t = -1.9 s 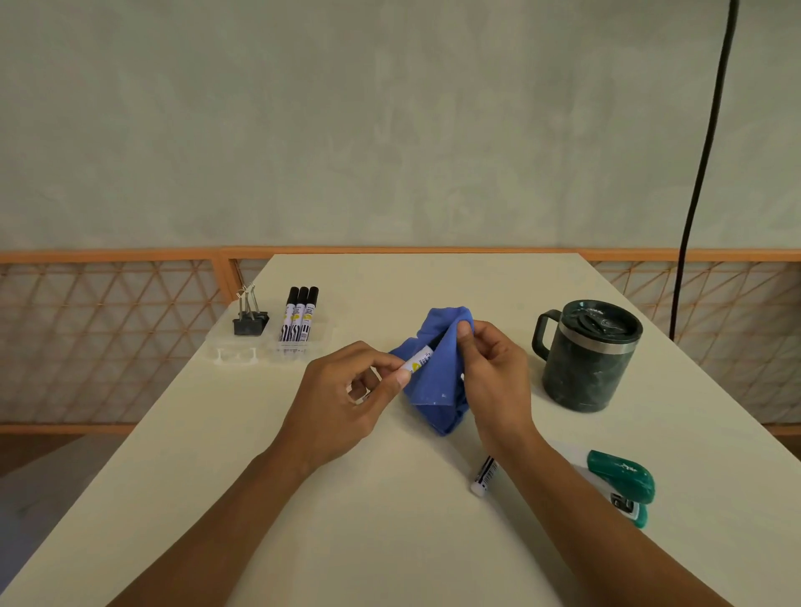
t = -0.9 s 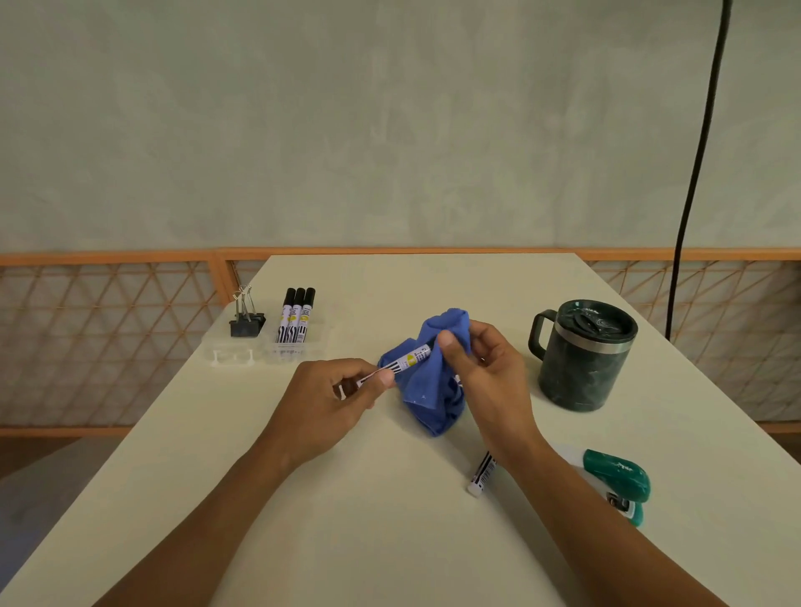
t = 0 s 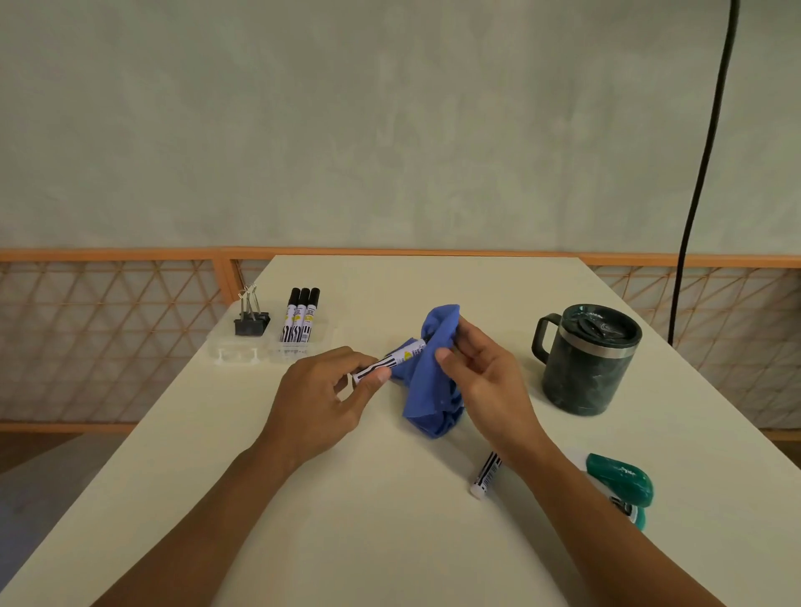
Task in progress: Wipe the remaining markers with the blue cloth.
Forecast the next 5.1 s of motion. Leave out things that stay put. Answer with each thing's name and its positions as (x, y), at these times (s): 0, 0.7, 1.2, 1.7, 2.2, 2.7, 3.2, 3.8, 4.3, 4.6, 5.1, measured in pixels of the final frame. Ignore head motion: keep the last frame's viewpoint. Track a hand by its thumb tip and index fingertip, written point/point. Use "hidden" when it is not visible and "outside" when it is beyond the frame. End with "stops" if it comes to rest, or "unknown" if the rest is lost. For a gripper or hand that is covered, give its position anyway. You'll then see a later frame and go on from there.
blue cloth: (431, 378) (441, 377) (446, 379) (436, 385) (435, 373) (430, 376) (414, 386) (409, 397) (398, 390) (390, 396) (401, 397)
white marker with black cap: (396, 358) (406, 356) (418, 368) (413, 370) (408, 354) (415, 372) (414, 358) (399, 377) (396, 376) (389, 371) (360, 349)
left hand: (380, 368)/(382, 370) (383, 365)/(388, 354) (397, 383)/(398, 366) (395, 388)/(391, 376) (389, 375)/(382, 374) (425, 408)/(408, 388) (364, 338)/(363, 356) (366, 342)/(369, 367) (368, 344)/(371, 350) (361, 342)/(366, 344) (315, 327)/(326, 317)
right hand: (446, 353)/(438, 324) (466, 333)/(457, 326) (468, 335)/(459, 333) (444, 335)/(448, 336) (479, 322)/(459, 322) (442, 345)/(443, 332) (418, 346)/(416, 369) (399, 367)/(407, 387) (396, 376)/(410, 402) (391, 378)/(405, 399) (413, 372)/(425, 399)

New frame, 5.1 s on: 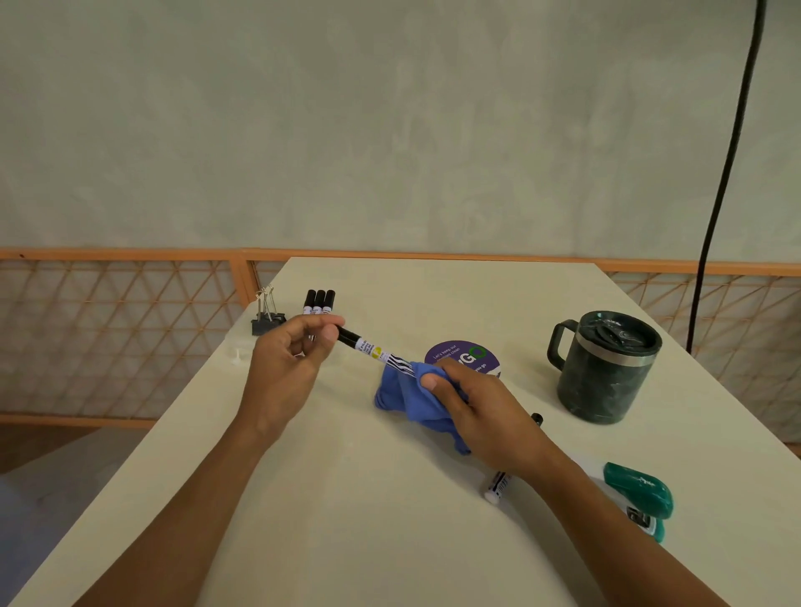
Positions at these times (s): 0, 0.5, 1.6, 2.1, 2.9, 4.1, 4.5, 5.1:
blue cloth: (417, 400) (423, 401) (424, 401) (427, 398) (457, 390) (459, 383) (456, 386) (450, 391)
white marker with black cap: (377, 352) (382, 352) (389, 331) (369, 334) (424, 389) (415, 364) (408, 371) (402, 362)
left hand: (333, 328)/(343, 320) (337, 326)/(345, 324) (373, 339)/(381, 336) (371, 339)/(383, 341) (420, 383)/(432, 394) (407, 377)/(404, 374) (402, 377)/(396, 371) (397, 363)/(382, 364)
right hand: (428, 376)/(441, 403) (442, 374)/(455, 399) (433, 366)/(436, 394) (441, 360)/(452, 394) (467, 337)/(455, 345) (482, 328)/(463, 335) (480, 327)/(465, 350) (454, 341)/(449, 346)

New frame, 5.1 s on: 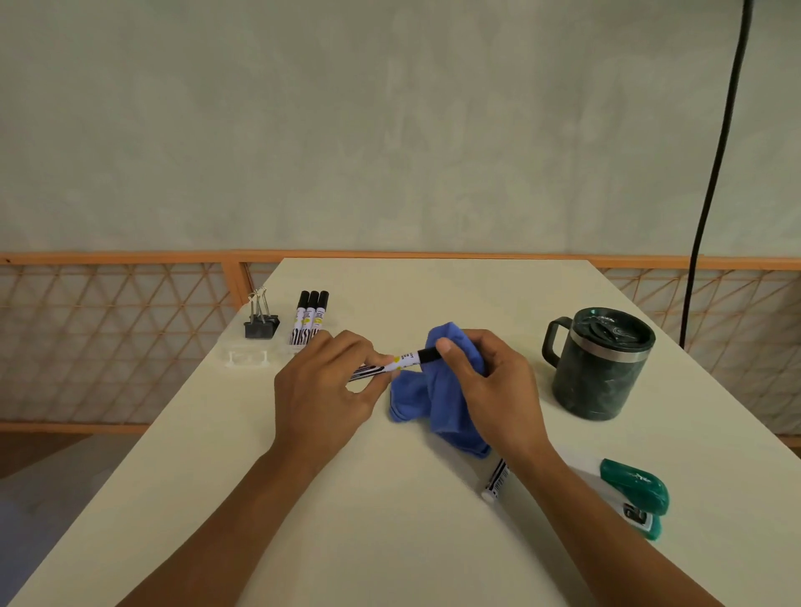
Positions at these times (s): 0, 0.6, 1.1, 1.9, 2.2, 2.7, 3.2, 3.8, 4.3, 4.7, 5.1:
white marker with black cap: (396, 363) (319, 299) (331, 314) stops
white marker with black cap: (502, 471) (502, 471) (502, 471) (502, 471) (502, 471) (502, 471) (506, 447) (434, 353) (389, 328) stops
left hand: (391, 363)/(377, 365) (325, 304)/(313, 303) (336, 321)/(323, 318) (331, 330)/(321, 321) (344, 325)/(340, 326) (487, 469)/(463, 450) (475, 453)/(463, 446) (401, 378)/(397, 373) (368, 358)/(363, 354) (369, 359)/(364, 361) (371, 361)/(365, 363)
right hand: (449, 340)/(443, 346) (448, 350)/(445, 346) (443, 362)/(435, 351) (451, 356)/(443, 346) (447, 354)/(441, 345) (480, 349)/(477, 348) (494, 347)/(488, 342) (488, 322)/(474, 328) (454, 349)/(470, 331) (478, 354)/(461, 344) (417, 386)/(465, 365)

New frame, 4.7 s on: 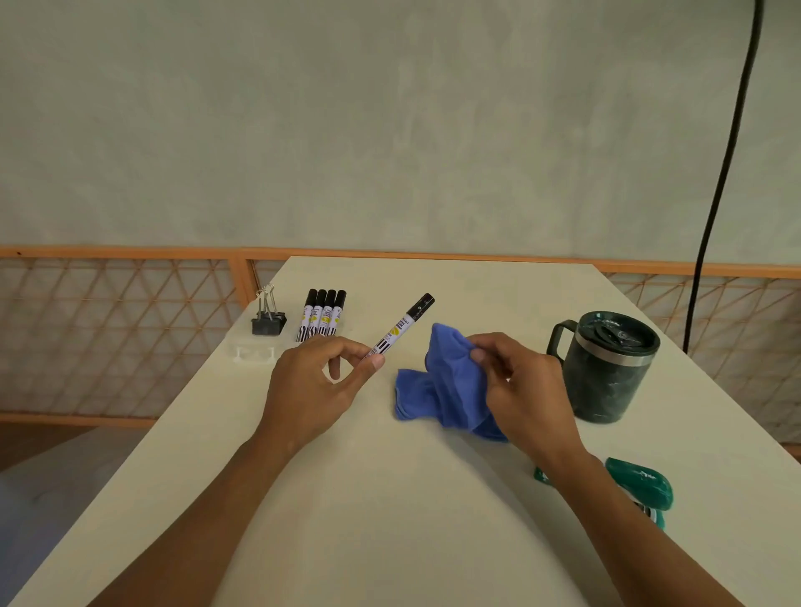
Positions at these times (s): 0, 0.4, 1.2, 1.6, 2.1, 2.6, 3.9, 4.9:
blue cloth: (453, 384) (444, 384) (459, 370) (461, 371) (462, 376) (459, 377) (474, 374) (452, 386)
white marker with black cap: (399, 328) (402, 328) (419, 337) (435, 351) (438, 361) (428, 363) (416, 345) (421, 358)
left hand: (377, 357)/(371, 359) (379, 359)/(372, 360) (390, 369)/(386, 372) (405, 380)/(399, 382) (413, 387)/(407, 385) (407, 384)/(398, 383) (389, 364)/(376, 358) (393, 365)/(375, 364)
right hand: (483, 354)/(467, 344) (423, 385)/(471, 365) (494, 328)/(478, 339) (467, 365)/(465, 332) (484, 345)/(476, 342) (475, 362)/(464, 337) (489, 349)/(475, 343) (469, 356)/(467, 339)

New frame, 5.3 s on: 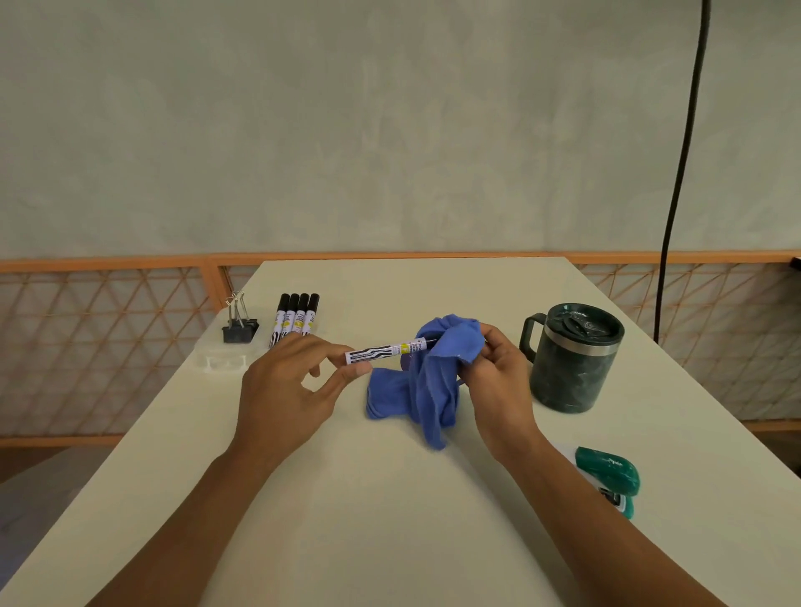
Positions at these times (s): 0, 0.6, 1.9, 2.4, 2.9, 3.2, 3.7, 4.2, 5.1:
blue cloth: (432, 379) (441, 372) (421, 379) (423, 379) (403, 386) (389, 392) (384, 395) (390, 398) (411, 400)
white marker with black cap: (397, 349) (412, 372) (391, 395) (390, 373) (405, 352) (401, 360) (391, 368) (394, 363) (358, 342)
left hand: (362, 366)/(353, 359) (368, 370)/(359, 323) (401, 380)/(393, 380) (386, 371)/(385, 368) (382, 365)/(387, 365) (358, 333)/(359, 375) (344, 333)/(338, 371) (350, 339)/(353, 360) (305, 328)/(313, 322)
right hand: (459, 349)/(450, 333) (456, 343)/(447, 325) (443, 349)/(431, 332) (446, 352)/(428, 330) (423, 355)/(403, 344) (409, 361)/(396, 377) (403, 367)/(389, 382) (412, 368)/(401, 391) (431, 360)/(404, 353)

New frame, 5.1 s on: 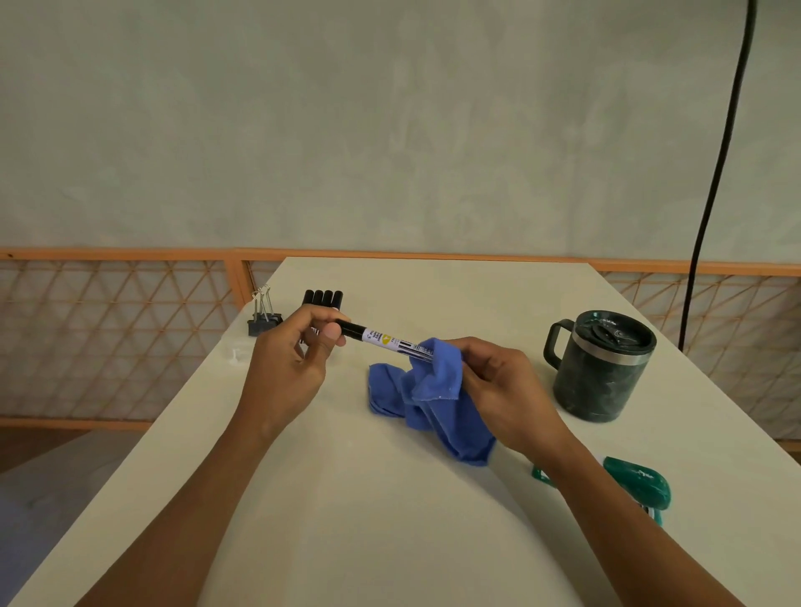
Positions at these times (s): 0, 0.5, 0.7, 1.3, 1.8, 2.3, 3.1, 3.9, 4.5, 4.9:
blue cloth: (437, 400) (443, 398) (439, 396) (435, 397) (425, 406) (453, 373) (457, 374) (458, 375) (459, 377) (445, 388)
white marker with black cap: (386, 340) (389, 340) (390, 335) (391, 322) (361, 319) (419, 349) (419, 352) (416, 355) (419, 354) (418, 361)
left hand: (334, 324)/(342, 319) (337, 328)/(344, 322) (337, 328)/(342, 321) (348, 321)/(346, 302) (363, 331)/(376, 339) (403, 367)/(406, 368) (399, 370)/(403, 363) (399, 366)/(393, 353) (396, 358)/(389, 350) (394, 355)/(384, 360)
right hand: (457, 361)/(431, 353) (459, 358)/(445, 350) (460, 345)/(448, 344) (454, 350)/(449, 350) (434, 370)/(428, 368) (485, 339)/(485, 308) (497, 346)/(485, 326) (491, 347)/(479, 329) (499, 351)/(481, 334) (469, 344)/(468, 336)

